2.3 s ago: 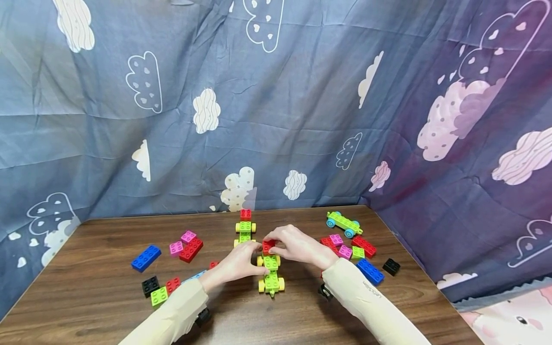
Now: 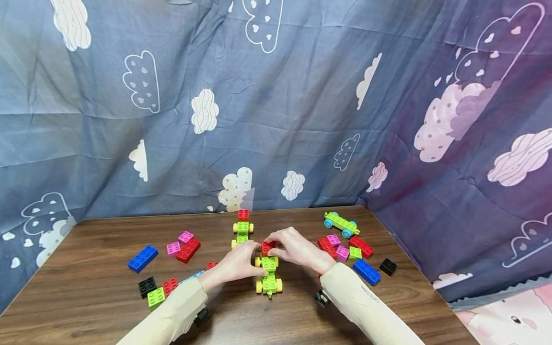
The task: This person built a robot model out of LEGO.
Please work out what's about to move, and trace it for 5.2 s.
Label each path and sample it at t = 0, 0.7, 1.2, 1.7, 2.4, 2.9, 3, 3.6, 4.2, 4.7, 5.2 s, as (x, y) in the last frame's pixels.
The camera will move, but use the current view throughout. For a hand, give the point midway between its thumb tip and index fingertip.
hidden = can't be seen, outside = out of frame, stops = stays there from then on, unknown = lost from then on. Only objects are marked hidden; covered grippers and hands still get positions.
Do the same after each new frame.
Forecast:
small red square brick: (267, 247) (267, 248) (267, 248) (267, 248) (267, 248) (268, 247) (268, 247) (270, 246) (271, 240) (272, 236) (273, 234)
lime green car base with yellow wheels: (268, 276) (268, 276) (268, 276) (268, 276) (268, 276) (268, 276) (268, 276) (269, 273) (269, 267) (270, 261) (271, 259)
left hand: (273, 261) (273, 261) (273, 261) (273, 261) (273, 260) (273, 257) (273, 256) (276, 253) (277, 248) (278, 244) (277, 242)
right hand: (274, 249) (275, 249) (274, 249) (276, 248) (278, 248) (280, 247) (280, 247) (286, 248) (305, 237) (327, 241) (330, 249)

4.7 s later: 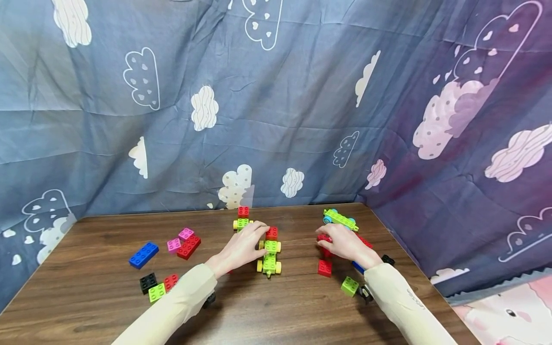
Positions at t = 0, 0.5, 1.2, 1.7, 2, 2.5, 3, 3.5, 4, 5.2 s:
small red square brick: (272, 233) (273, 230) (274, 223) (273, 217) (273, 214) stops
lime green car base with yellow wheels: (270, 258) (271, 255) (271, 246) (272, 239) (271, 236) stops
long red brick: (324, 241) (325, 244) (306, 253) (302, 260) (300, 265) (299, 268) stops
left hand: (278, 240) (277, 238) (279, 229) (279, 224) (278, 221) (273, 219) (255, 226) (223, 255) (208, 276) (208, 277)
right hand: (326, 238) (329, 246) (315, 248) (312, 255) (308, 261) stops

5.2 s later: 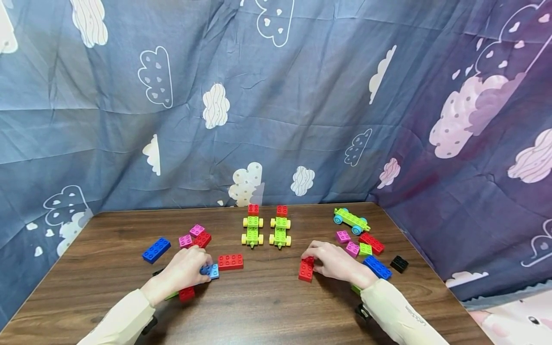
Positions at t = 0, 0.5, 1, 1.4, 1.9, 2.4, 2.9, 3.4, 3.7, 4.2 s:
long red brick: (306, 269) (306, 269) (306, 269) (304, 269) (304, 270) (302, 271) (300, 271) (297, 269) (296, 269) (292, 270)
long light blue brick: (208, 272) (214, 274) (232, 293) (235, 293) (242, 294) (264, 292) (268, 288) (273, 278) stops
left hand: (219, 274) (225, 276) (243, 296) (244, 296) (246, 297) (266, 296) (267, 292) (273, 281) stops
right hand: (317, 264) (317, 264) (316, 265) (314, 266) (313, 269) (306, 272) (303, 272) (298, 270) stops

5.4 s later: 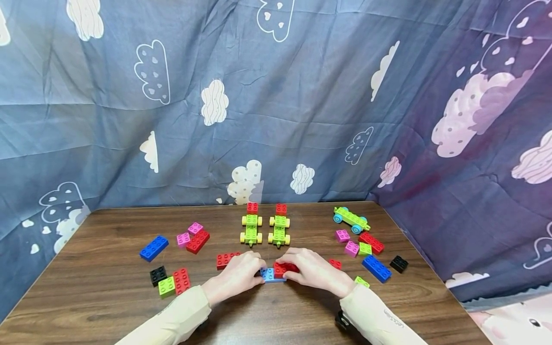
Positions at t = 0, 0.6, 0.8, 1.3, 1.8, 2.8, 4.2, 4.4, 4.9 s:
long red brick: (227, 259) (227, 259) (227, 259) (227, 259) (227, 259) (227, 259) (231, 262) (231, 262) (240, 264)
left hand: (273, 276) (273, 277) (273, 278) (273, 279) (273, 279) (273, 279) (240, 264) (240, 262) (248, 262)

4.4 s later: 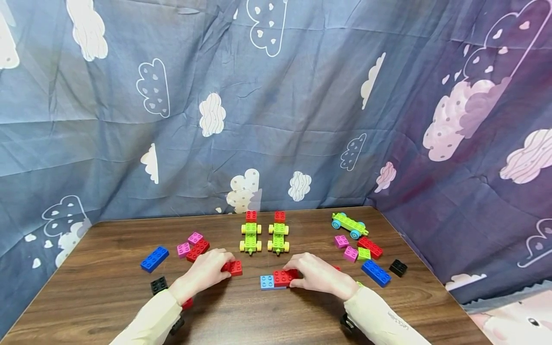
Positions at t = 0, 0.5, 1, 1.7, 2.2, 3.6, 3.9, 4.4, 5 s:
long red brick: (231, 268) (240, 270) (253, 273) (262, 278) stops
left hand: (240, 269) (248, 269) (263, 273) (272, 278) (273, 279) (276, 277) (276, 278) (275, 277) (263, 236)

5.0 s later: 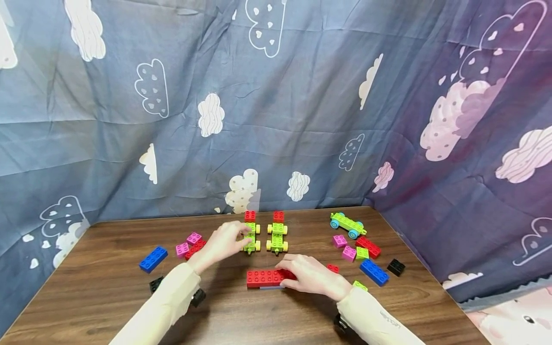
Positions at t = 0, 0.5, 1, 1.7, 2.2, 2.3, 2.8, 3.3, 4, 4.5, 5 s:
lime green car with yellow wheels and red brick: (251, 235) (251, 235) (250, 236) (248, 242) stops
long red brick: (285, 277) (285, 278) (285, 278) (285, 277) (288, 267) (289, 261) (289, 239) (281, 224) (274, 220) stops
long light blue brick: (272, 287) (272, 288) (272, 288) (272, 288) (276, 278) (278, 272) (277, 249) (271, 232) (265, 229) stops
long red brick: (260, 279) (260, 279) (260, 279) (260, 279) (264, 270) (265, 264) (265, 240) (259, 222) (252, 222) stops
left hand: (261, 236) (257, 215) (259, 217) (255, 222) (252, 223) (252, 224) (252, 225) (250, 223) (256, 221) stops
right hand: (286, 277) (285, 278) (285, 278) (286, 277) (291, 266) (291, 262) (290, 239) (285, 223) (277, 220) stops

